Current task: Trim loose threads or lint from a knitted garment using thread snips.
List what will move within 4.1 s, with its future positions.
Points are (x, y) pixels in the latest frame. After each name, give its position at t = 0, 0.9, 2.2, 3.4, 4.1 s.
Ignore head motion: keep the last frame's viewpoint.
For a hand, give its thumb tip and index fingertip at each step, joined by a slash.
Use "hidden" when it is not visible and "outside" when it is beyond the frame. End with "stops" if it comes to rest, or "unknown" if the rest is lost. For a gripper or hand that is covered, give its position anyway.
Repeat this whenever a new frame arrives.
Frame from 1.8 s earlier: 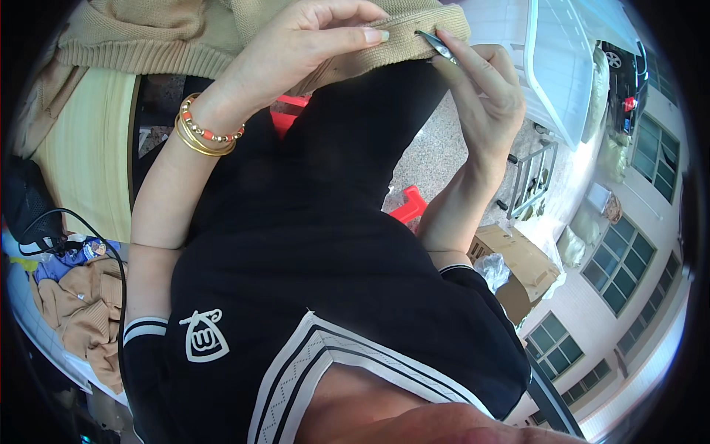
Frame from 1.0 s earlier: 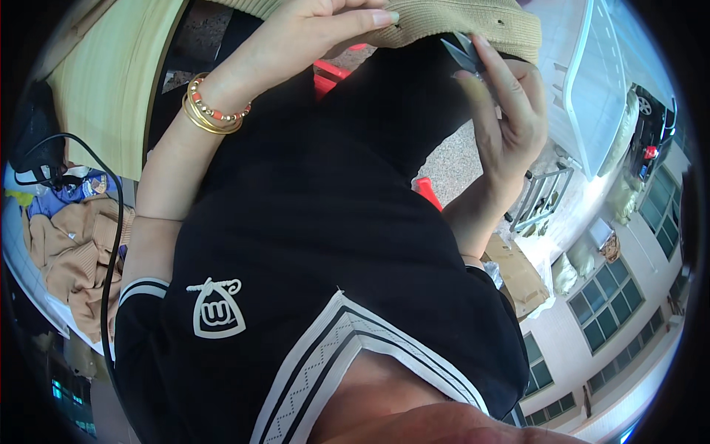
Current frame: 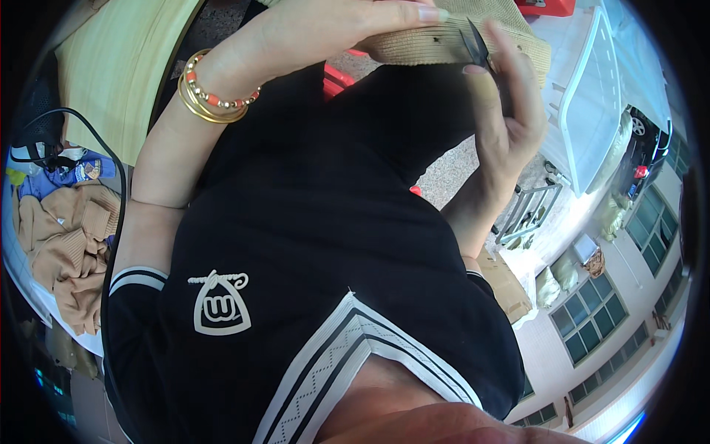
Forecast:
metal thread snips: (480, 52) (530, 26) outside hidden hidden
tan knitted cardigan: (444, 33) outside outside hidden hidden
left hand: (432, 15)/(426, 36) outside outside unknown
right hand: (447, 72)/(481, 29) (481, 27)/outside (411, 8)/outside unknown

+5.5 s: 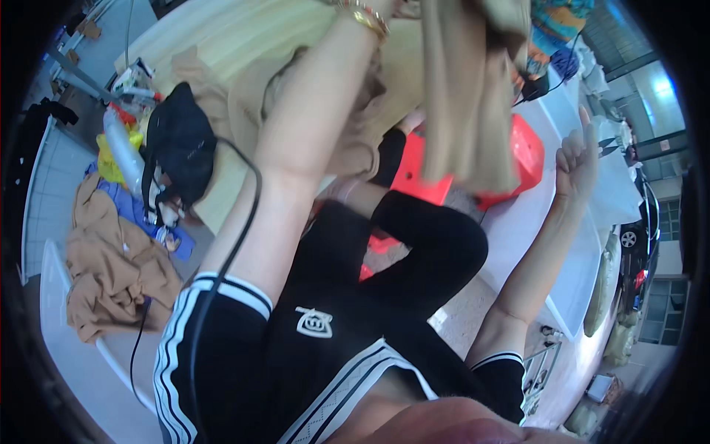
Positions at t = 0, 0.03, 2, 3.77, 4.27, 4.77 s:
metal thread snips: (602, 148) (591, 153) hidden (502, 247) (488, 278) (456, 277)
tan knitted cardigan: (261, 100) (261, 100) (352, 177) (353, 192) (388, 208) (356, 199)
left hand: outside outside (364, 176)/(380, 168) (430, 233)/(445, 218) (407, 192)/(416, 181) (430, 239)/(442, 222)
right hand: (589, 128)/(578, 109) (577, 136)/(568, 118) (491, 181)/(484, 181) (501, 237)/(496, 237) (468, 255)/(469, 265) (442, 255)/(442, 267)

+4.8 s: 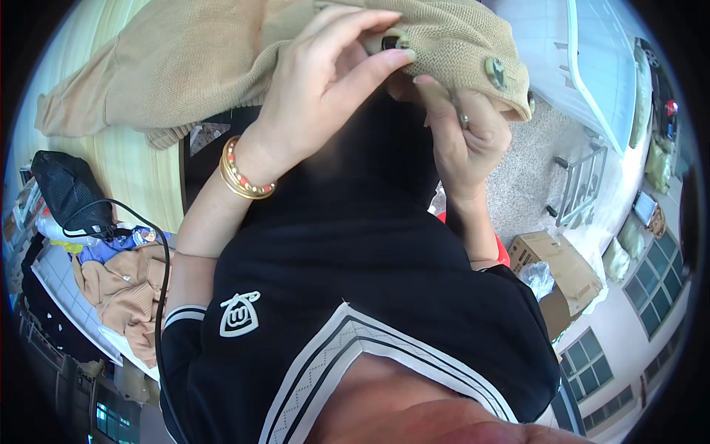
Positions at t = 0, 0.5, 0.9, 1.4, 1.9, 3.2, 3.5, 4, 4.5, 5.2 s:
metal thread snips: (461, 114) (511, 130) (472, 113) (465, 113) (457, 106) (517, 78) (509, 115) (474, 124) (467, 120) (467, 119)
tan knitted cardigan: (266, 50) (252, 62) (237, 66) (235, 74) (231, 74) (263, 32) (293, 43) (283, 40) (300, 42) (287, 43)
left hand: (383, 59)/(393, 21) (379, 79)/(380, 47) (365, 99)/(360, 81) (390, 109)/(390, 88) (397, 93)/(401, 73) (438, 93)/(451, 66) (437, 82)/(446, 69) (421, 74)/(430, 69) (420, 87)/(428, 83) (422, 91)/(428, 87)
right hand: (419, 79)/(428, 100) (450, 126)/(479, 101) (442, 128)/(466, 80) (449, 134)/(456, 87) (444, 128)/(455, 82) (517, 118)/(542, 89) (493, 132)/(516, 104) (454, 129)/(477, 104) (448, 127)/(474, 103) (445, 126)/(473, 105)

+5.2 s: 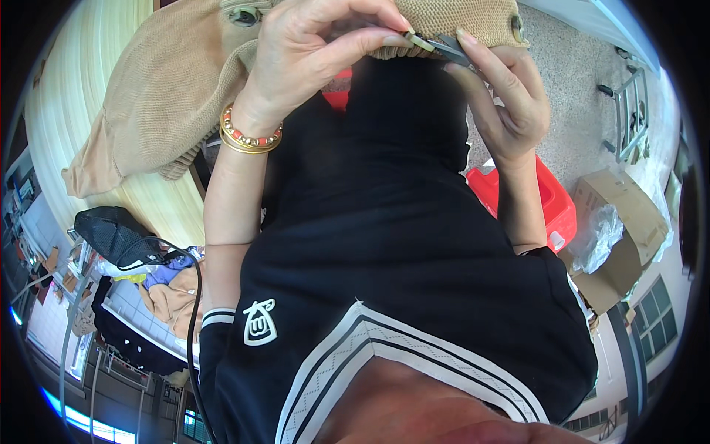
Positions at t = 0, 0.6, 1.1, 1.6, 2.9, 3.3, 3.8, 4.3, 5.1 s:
metal thread snips: (460, 54) (447, 45) (500, 42) (514, 23) (540, 60) (559, 51) (510, 97) (496, 95) (497, 91)
tan knitted cardigan: (216, 61) (215, 67) (257, 52) (235, 52) (224, 71) (220, 77) (230, 66) (226, 75) (223, 81)
left hand: (385, 40)/(385, 34) (388, 40)/(391, 35) (238, 25)/(239, 8) (428, 29)/(447, 14) (414, 67)/(420, 61) (411, 70)/(410, 62) (421, 64)/(428, 48) (415, 77)/(409, 71) (423, 75)/(418, 68)
right hand: (443, 70)/(455, 34) (440, 65)/(444, 31) (465, 48)/(491, 12) (529, 73)/(560, 41) (500, 72)/(501, 65) (547, 66)/(553, 38) (485, 113)/(496, 67) (474, 113)/(486, 69) (477, 110)/(491, 68)

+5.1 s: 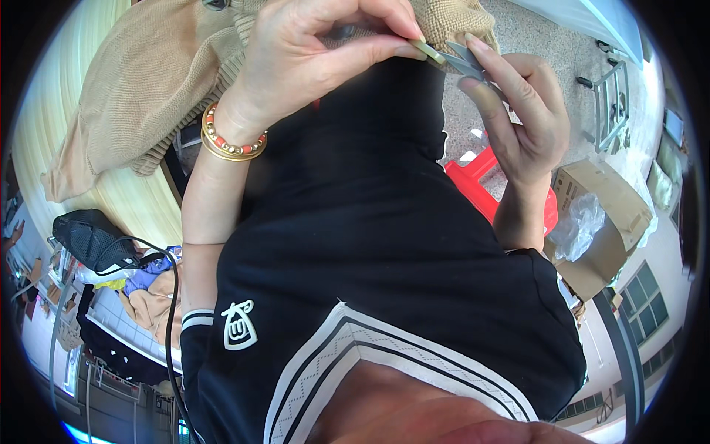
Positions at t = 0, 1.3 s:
metal thread snips: (474, 69) outside
tan knitted cardigan: (194, 61) (218, 50)
left hand: (398, 51)/(392, 43) (155, 24)/(154, 5)
right hand: (454, 90)/(467, 44) outside

